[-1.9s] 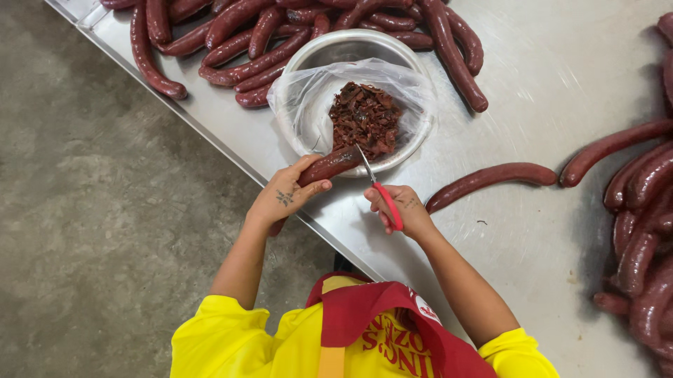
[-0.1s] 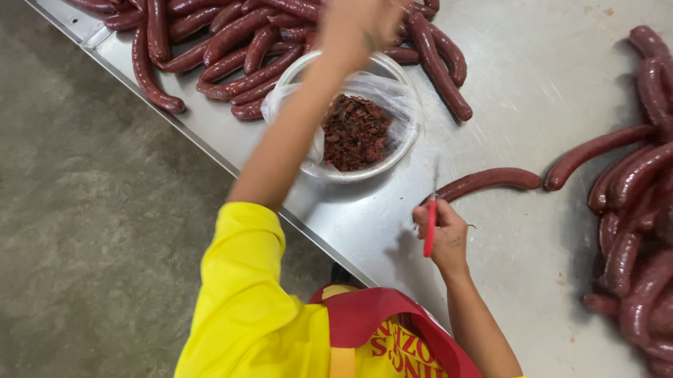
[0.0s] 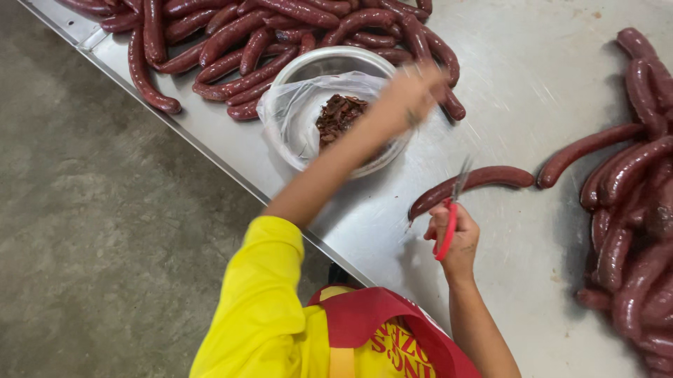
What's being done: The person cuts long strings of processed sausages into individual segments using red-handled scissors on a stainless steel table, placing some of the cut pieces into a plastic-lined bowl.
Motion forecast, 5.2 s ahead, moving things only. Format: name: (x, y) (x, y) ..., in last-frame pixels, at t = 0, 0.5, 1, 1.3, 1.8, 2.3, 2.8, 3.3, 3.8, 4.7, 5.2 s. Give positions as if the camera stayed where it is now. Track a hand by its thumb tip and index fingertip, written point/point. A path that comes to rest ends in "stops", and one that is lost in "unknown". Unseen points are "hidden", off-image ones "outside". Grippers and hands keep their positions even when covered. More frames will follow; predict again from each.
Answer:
red-handled scissors: (452, 208) (468, 225) (453, 229) (402, 220) (361, 189) (361, 184) (366, 173) (375, 188) (371, 187) (373, 192) (408, 194)
dark red sausage: (470, 180) (449, 191) (425, 153) (270, 128) (221, 152) (232, 152) (267, 166) (308, 212) (292, 199) (293, 189) (274, 34)
left hand: (439, 94)/(442, 76) (437, 208)/(433, 193) (427, 164)/(422, 148) (298, 107)/(266, 99) (266, 133)/(233, 131) (275, 136)/(242, 134) (296, 167)/(279, 152) (321, 226)/(327, 195) (308, 218)/(311, 191) (297, 204)/(297, 179) (257, 7)/(252, 11)
right hand: (434, 209)/(429, 217) (458, 224)/(445, 231) (444, 230)/(432, 233) (397, 220)/(391, 230) (351, 194)/(354, 210) (352, 184)/(355, 205) (365, 169)/(357, 190) (358, 198)/(374, 191) (358, 195)/(365, 203) (360, 199)/(381, 204) (392, 200)/(401, 211)

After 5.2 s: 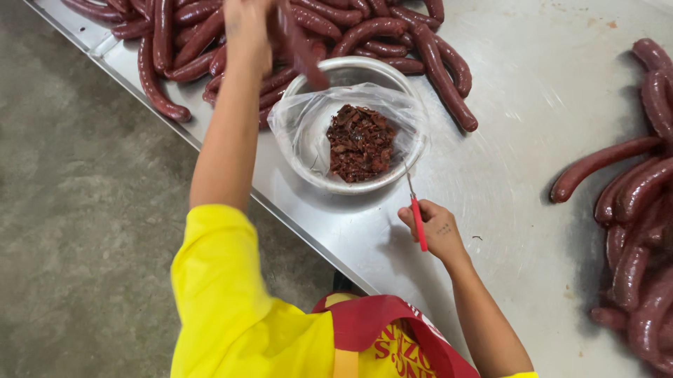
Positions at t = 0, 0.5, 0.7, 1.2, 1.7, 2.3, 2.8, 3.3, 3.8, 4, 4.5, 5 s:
red-handled scissors: (415, 205) (497, 273) (523, 313) (546, 334) (492, 298) (466, 250) (482, 244) (407, 241) (371, 216) (367, 217) (381, 210) (442, 228)
dark red sausage: (600, 160) (600, 160) (600, 160) (600, 172) (468, 221) (413, 248) (403, 241) (303, 135) (269, 159) (265, 163) (272, 150) hidden
dark red sausage: hidden hidden hidden hidden (592, 176) (536, 198) stops
left hand: (275, 13)/(269, 17) (516, 95)/(512, 75) (552, 150)/(550, 135) (544, 194)/(544, 175) (421, 247)/(414, 231) (388, 274)/(375, 261) (394, 259)/(395, 248) (349, 138)/(329, 129) (306, 155)/(295, 148) (301, 158)/(291, 152) (301, 140)/(286, 139) outside
right hand: (400, 210)/(407, 222) (490, 270)/(477, 277) (517, 309)/(500, 311) (543, 332)/(522, 329) (500, 296)/(474, 303) (463, 235)/(454, 259) (483, 238)/(464, 252) (400, 241)/(394, 246) (358, 226)/(361, 226) (354, 225)/(360, 230) (373, 213)/(368, 226) (440, 228)/(418, 238)

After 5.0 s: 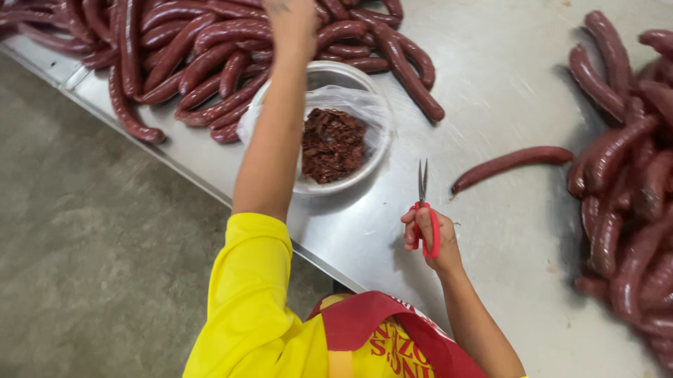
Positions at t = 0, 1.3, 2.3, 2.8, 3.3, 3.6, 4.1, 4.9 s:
red-handled scissors: (424, 209) (414, 212) (335, 196) (335, 199) (335, 205) (343, 200) (353, 207) (352, 201)
dark red sausage: (509, 161) (360, 211) (273, 236) (268, 239) (259, 236) (249, 219) (189, 182) (227, 179)
left hand: outside (369, 218)/(360, 195) (296, 230)/(296, 214) (291, 232)/(293, 220) (285, 228)/(285, 220) (271, 209)/(267, 200) (200, 167)/(186, 165) (241, 166)/(225, 161)
right hand: (422, 209)/(404, 223) (403, 211)/(402, 225) (319, 208)/(336, 210) (317, 216)/(338, 210) (321, 218)/(343, 225) (328, 205)/(342, 219) (348, 207)/(346, 222) (342, 203)/(347, 220)

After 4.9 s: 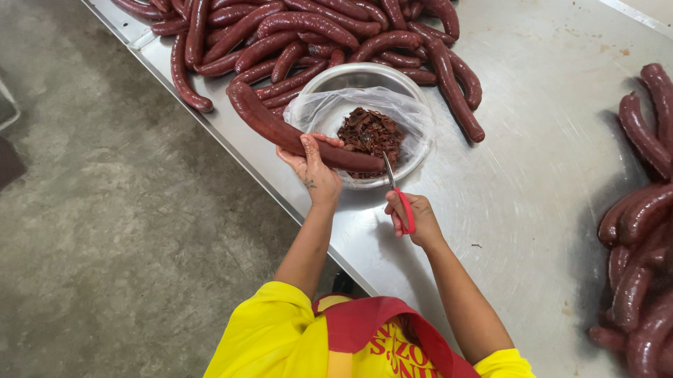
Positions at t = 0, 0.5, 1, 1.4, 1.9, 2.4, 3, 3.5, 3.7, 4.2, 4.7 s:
red-handled scissors: (397, 194) (409, 212) (436, 211) (446, 227) (507, 301) outside outside outside (541, 349) (457, 244) (461, 251)
dark red sausage: (298, 142) (302, 23) hidden hidden hidden hidden hidden hidden hidden hidden hidden
dark red sausage: hidden hidden hidden hidden hidden hidden hidden (478, 286) (437, 271) (399, 256) (399, 246)
dark red sausage: hidden hidden hidden hidden hidden hidden hidden outside (557, 303) (474, 288) (474, 288)
left hand: (305, 136)/(289, 130) (288, 15)/(273, 17) (406, 162)/(408, 143) (396, 201)/(398, 185) (456, 232)/(463, 219) (592, 277)/(593, 263) outside/(671, 260) (511, 253)/(490, 241) (461, 240)/(448, 227) (425, 241)/(421, 215) (424, 227)/(417, 198)
right hand: (388, 193)/(388, 212) (410, 205)/(396, 229) (439, 210)/(414, 222) (448, 227)/(426, 228) (508, 302)/(485, 288) outside/(592, 359) outside outside (548, 352)/(516, 344) (482, 242)/(437, 259) (472, 243)/(444, 265)

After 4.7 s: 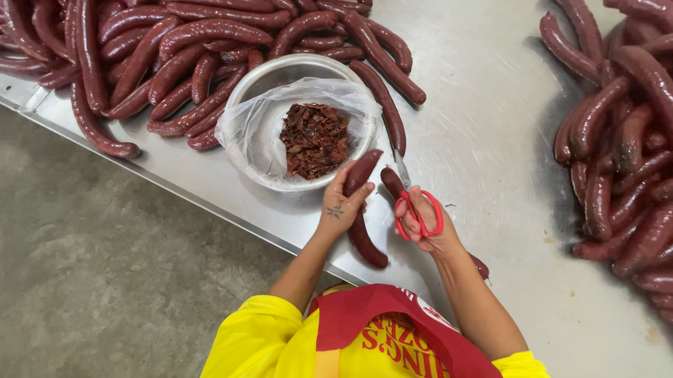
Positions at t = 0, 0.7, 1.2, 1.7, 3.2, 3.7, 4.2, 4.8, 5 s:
red-handled scissors: (411, 195) (360, 191) (344, 184) (394, 200) (333, 185) (344, 167) (338, 185) (339, 187) (340, 190)
dark red sausage: (354, 210) (240, 162) (210, 168) hidden hidden hidden hidden hidden hidden
dark red sausage: (429, 229) (429, 229) (429, 229) (429, 229) (205, 157) (249, 170) (283, 218) (257, 212) (194, 110)
left hand: (371, 184)/(358, 159) (206, 139)/(179, 126) (155, 148)/(138, 150) unknown
right hand: (418, 184)/(400, 213) (350, 202)/(354, 201) (332, 188)/(342, 205) (382, 200)/(376, 217) (321, 193)/(335, 205) (342, 165)/(338, 188) (319, 203)/(338, 179) (327, 192)/(336, 209) (334, 197)/(333, 210)

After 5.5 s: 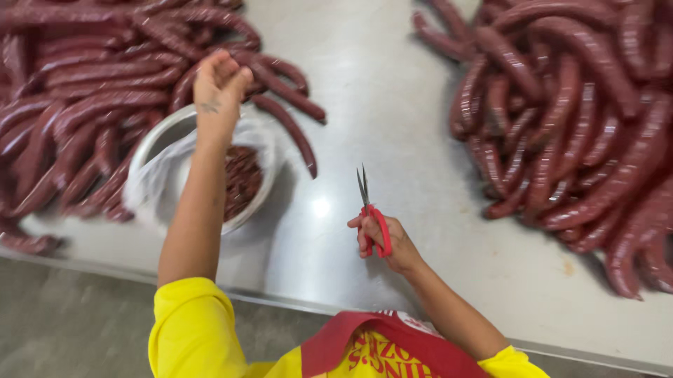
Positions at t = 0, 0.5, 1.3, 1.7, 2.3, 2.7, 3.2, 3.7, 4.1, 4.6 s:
red-handled scissors: (369, 212) (531, 219) (542, 221) (481, 230) (365, 246) (345, 241) (315, 234) (325, 219) (272, 198) (275, 204)
dark red sausage: hidden hidden (470, 79) (369, 180) (295, 179) (265, 177) (211, 188) (216, 202) (232, 232) (222, 243)
dark red sausage: hidden hidden hidden (400, 151) (352, 165) (335, 153) stops
dark red sausage: hidden hidden hidden (486, 207) (389, 238) (283, 222) stops
left hand: (245, 75)/(228, 56) (500, 59)/(454, 55) (486, 84)/(472, 86) (382, 170)/(377, 167) (314, 185)/(303, 168) (281, 187)/(276, 173) (226, 192)/(212, 173) (227, 205)/(218, 186) (226, 229)/(242, 206) (212, 234)/(235, 217)
right hand: (368, 217)/(353, 226) (536, 223)/(500, 225) (547, 228)/(512, 226) (474, 242)/(459, 237) (377, 235)/(352, 267) (346, 237)/(345, 263) (311, 232)/(315, 255) (317, 221)/(325, 241) (260, 214)/(272, 207) (265, 215)/(277, 224)

